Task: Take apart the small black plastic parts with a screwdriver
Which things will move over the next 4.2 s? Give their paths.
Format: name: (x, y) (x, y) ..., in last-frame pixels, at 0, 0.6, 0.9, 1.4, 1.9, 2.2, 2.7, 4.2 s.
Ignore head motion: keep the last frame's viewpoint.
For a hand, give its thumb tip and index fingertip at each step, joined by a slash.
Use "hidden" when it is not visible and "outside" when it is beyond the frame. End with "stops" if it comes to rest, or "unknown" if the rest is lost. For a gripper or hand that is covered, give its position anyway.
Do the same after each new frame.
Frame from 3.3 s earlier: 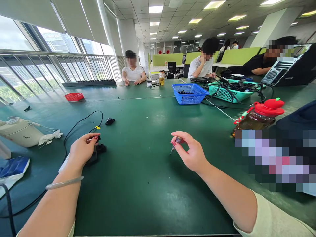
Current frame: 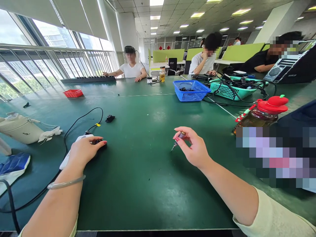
left hand: (104, 140)/(101, 140) (102, 140)/(102, 139) (100, 139)/(101, 138) (101, 138)/(101, 139) (98, 138)/(100, 138) (99, 138)/(100, 139) (100, 137)/(101, 139) (101, 139)/(101, 137)

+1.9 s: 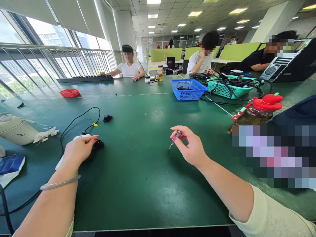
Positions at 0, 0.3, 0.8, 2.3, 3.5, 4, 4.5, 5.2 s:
left hand: (95, 137)/(97, 138) (96, 138)/(97, 138) (97, 137)/(98, 139) (98, 139)/(98, 137) (97, 150)/(87, 152) (94, 153)/(91, 156) (100, 140)/(97, 135) (103, 139)/(97, 128)

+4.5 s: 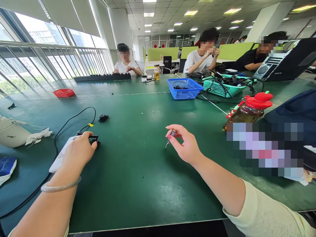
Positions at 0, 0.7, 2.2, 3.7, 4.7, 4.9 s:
small black plastic part: (94, 140) (96, 142) (158, 150) stops
left hand: (95, 140)/(92, 136) (98, 139)/(92, 128) (159, 154)/(164, 148) (160, 153)/(165, 149) (151, 139)/(151, 127) (121, 131)/(116, 120)
right hand: (170, 136)/(165, 129) (170, 136)/(165, 130) (169, 142)/(163, 136) (168, 138)/(164, 129) stops

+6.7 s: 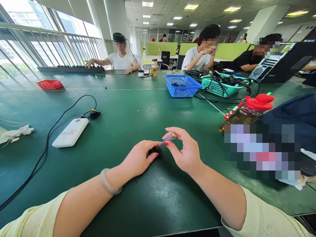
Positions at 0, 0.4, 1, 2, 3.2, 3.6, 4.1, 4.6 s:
left hand: (156, 153)/(162, 145) (157, 155)/(161, 144) (157, 155)/(162, 148) stops
right hand: (166, 139)/(165, 131) (168, 140)/(167, 132) (168, 139)/(165, 130) (167, 140)/(163, 130) (166, 141)/(165, 134) (170, 140)/(170, 129) (164, 141)/(169, 125) (169, 142)/(167, 132)

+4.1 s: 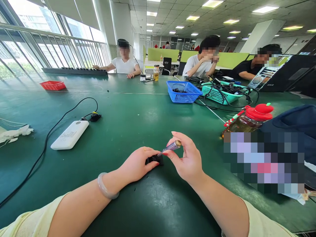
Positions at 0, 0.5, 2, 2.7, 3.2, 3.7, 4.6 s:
clear-handled screwdriver: (170, 147) (167, 150) (167, 149) (163, 151) (170, 146) (165, 153) (163, 154)
right hand: (164, 148)/(170, 133) (169, 149)/(168, 140) (169, 147)/(167, 133) (164, 148)/(164, 130) (168, 145)/(175, 128) (162, 150)/(165, 137) (163, 153)/(162, 138)

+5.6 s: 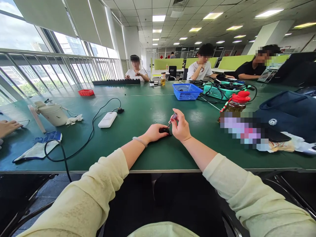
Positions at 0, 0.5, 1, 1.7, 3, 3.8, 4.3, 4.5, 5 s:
clear-handled screwdriver: (172, 120) (170, 117) (171, 115) (175, 114) (176, 114) (174, 116) (172, 119) (168, 127) (168, 130)
right hand: (172, 119)/(172, 109) (171, 117)/(170, 107) (170, 118)/(172, 108) (174, 117)/(177, 106) (174, 117)/(177, 106) (174, 119)/(174, 109) (173, 123)/(169, 115) (168, 131)/(163, 132) (168, 129)/(163, 128)

